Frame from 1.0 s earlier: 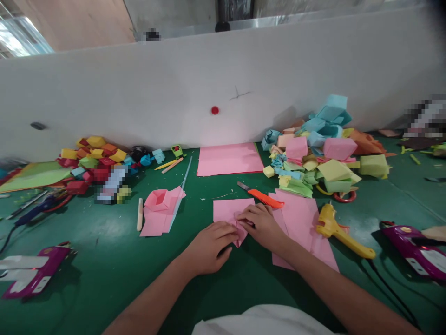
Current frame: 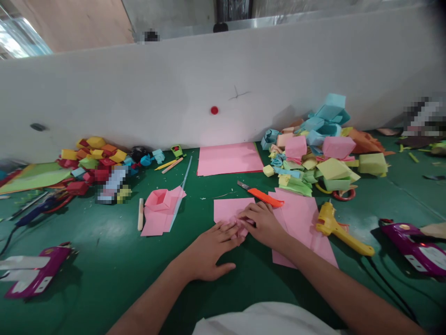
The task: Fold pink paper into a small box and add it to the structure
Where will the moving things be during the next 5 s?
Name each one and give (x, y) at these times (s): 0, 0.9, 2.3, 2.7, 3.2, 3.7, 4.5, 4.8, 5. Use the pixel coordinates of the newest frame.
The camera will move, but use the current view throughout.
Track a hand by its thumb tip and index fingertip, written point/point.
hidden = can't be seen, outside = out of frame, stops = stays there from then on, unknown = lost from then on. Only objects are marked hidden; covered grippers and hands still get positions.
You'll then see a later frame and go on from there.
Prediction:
left hand: (234, 267)/(247, 238) (234, 267)/(247, 235) (234, 266)/(246, 240) (235, 264)/(246, 240) (228, 248)/(238, 246) (222, 238)/(229, 239) (222, 241)/(227, 241) (223, 239)/(231, 238) (223, 237)/(232, 236)
right hand: (241, 220)/(238, 219) (245, 224)/(237, 219) (252, 230)/(254, 236) (263, 213)/(265, 220) (265, 212)/(255, 217) (260, 230)/(254, 233) (260, 228)/(253, 228) (259, 232)/(256, 236) (255, 236)/(253, 239)

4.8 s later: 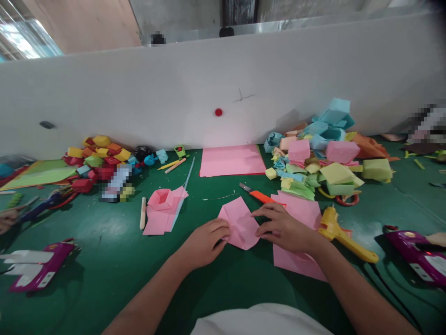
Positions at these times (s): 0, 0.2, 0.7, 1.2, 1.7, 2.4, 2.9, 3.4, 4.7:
left hand: (225, 240)/(232, 239) (225, 239)/(234, 237) (229, 245)/(239, 236) (231, 248)/(241, 236) (239, 271)/(247, 245) stops
right hand: (261, 235)/(258, 238) (257, 238)/(254, 241) (247, 229)/(242, 225) (245, 226)/(240, 223) (245, 227)/(240, 222) (246, 233)/(238, 222) (259, 222)/(246, 212) (268, 222)/(251, 231) (263, 223)/(252, 232)

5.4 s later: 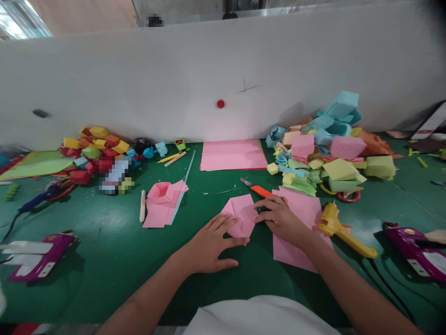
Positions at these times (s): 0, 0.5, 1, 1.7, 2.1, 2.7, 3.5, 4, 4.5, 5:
left hand: (239, 266)/(248, 242) (239, 266)/(248, 242) (236, 264)/(247, 244) (233, 248)/(239, 245) (231, 248)/(234, 247) (228, 248)/(231, 247) (219, 239)/(237, 233) (219, 228)/(230, 227) (235, 242)/(235, 223) (230, 232)/(235, 228)
right hand: (266, 216)/(255, 224) (266, 217)/(255, 224) (267, 217)/(255, 225) (265, 220)/(254, 228) (262, 217)/(252, 221) (264, 219)/(252, 223) (273, 227)/(254, 228) (263, 235)/(248, 227) (251, 232)/(250, 236) (244, 218)/(250, 224)

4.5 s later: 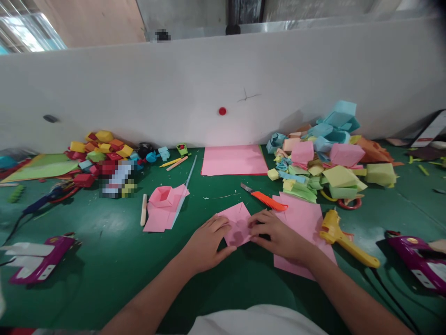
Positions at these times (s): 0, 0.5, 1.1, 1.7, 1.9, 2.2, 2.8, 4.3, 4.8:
left hand: (235, 247)/(235, 228) (231, 237)/(235, 233) (233, 242)/(235, 243) (234, 248)/(237, 246) (234, 247)/(237, 245) (233, 247)/(234, 249) (233, 248)/(237, 247) (230, 243)/(235, 243) (233, 249)/(234, 242)
right hand: (252, 238)/(250, 242) (245, 224)/(251, 229) (246, 224)/(247, 226) (249, 224)/(250, 229) (249, 224)/(248, 227) (246, 244)/(238, 239) (269, 237)/(259, 231) (250, 241)/(242, 223) (250, 241)/(239, 228)

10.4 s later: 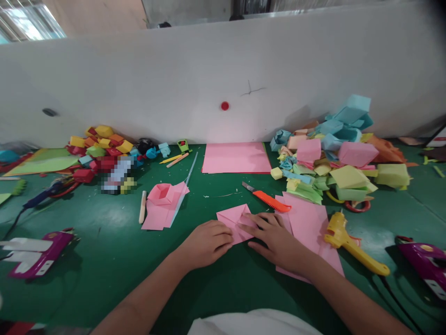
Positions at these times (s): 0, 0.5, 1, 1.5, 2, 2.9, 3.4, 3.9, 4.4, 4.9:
left hand: (231, 245)/(234, 244) (231, 247)/(233, 245) (230, 246)/(234, 244) (229, 245)/(235, 243) (230, 245)/(234, 243) (232, 244)/(235, 243) (230, 241)/(235, 240) (228, 240)/(234, 240) (227, 236)/(233, 235) (227, 233)/(231, 236)

